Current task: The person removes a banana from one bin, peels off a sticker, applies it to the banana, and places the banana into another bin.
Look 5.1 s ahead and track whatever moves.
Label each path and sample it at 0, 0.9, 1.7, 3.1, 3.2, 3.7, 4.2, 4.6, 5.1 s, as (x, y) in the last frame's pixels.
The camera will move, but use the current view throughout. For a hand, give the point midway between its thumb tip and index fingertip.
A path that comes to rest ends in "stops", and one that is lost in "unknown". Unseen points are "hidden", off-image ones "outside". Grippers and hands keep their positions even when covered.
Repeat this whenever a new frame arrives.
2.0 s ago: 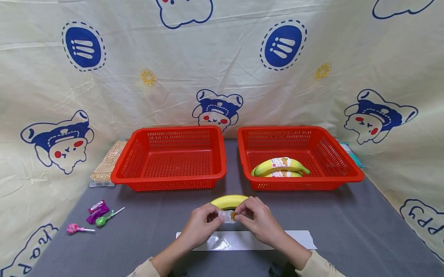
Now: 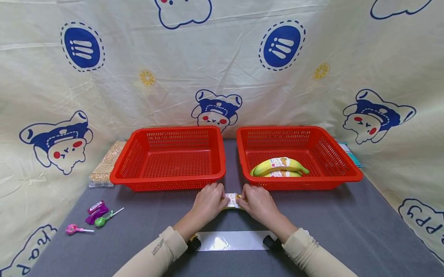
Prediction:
right hand: (249, 199) (245, 201) (247, 206) (244, 200) (244, 200) (244, 201) (244, 200) (239, 200) (238, 205)

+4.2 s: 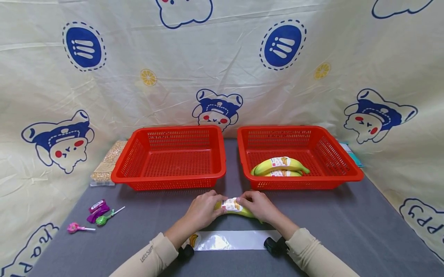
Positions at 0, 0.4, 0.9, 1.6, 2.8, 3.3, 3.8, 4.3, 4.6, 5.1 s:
left hand: (235, 204) (234, 204) (233, 204) (233, 204) (233, 204) (233, 203) (226, 206) (218, 208) stops
right hand: (245, 200) (240, 199) (239, 204) (241, 203) (238, 204) (245, 204) (244, 206) (239, 207) (242, 205) (273, 196)

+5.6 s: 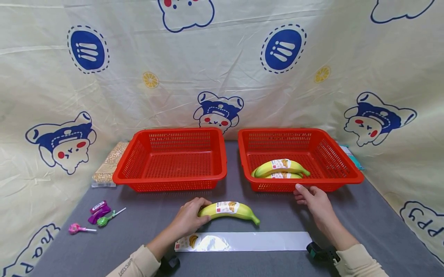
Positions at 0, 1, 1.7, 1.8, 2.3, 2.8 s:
yellow banana: (228, 209) (235, 203) (288, 165) (290, 163) (292, 167) (282, 165)
white printed sticker: (228, 207) (235, 200) (284, 163) (287, 160) (290, 164) (280, 164)
left hand: (219, 210) (226, 203) (272, 168) (275, 165) (282, 168) (276, 168)
right hand: (302, 185) (310, 180) stops

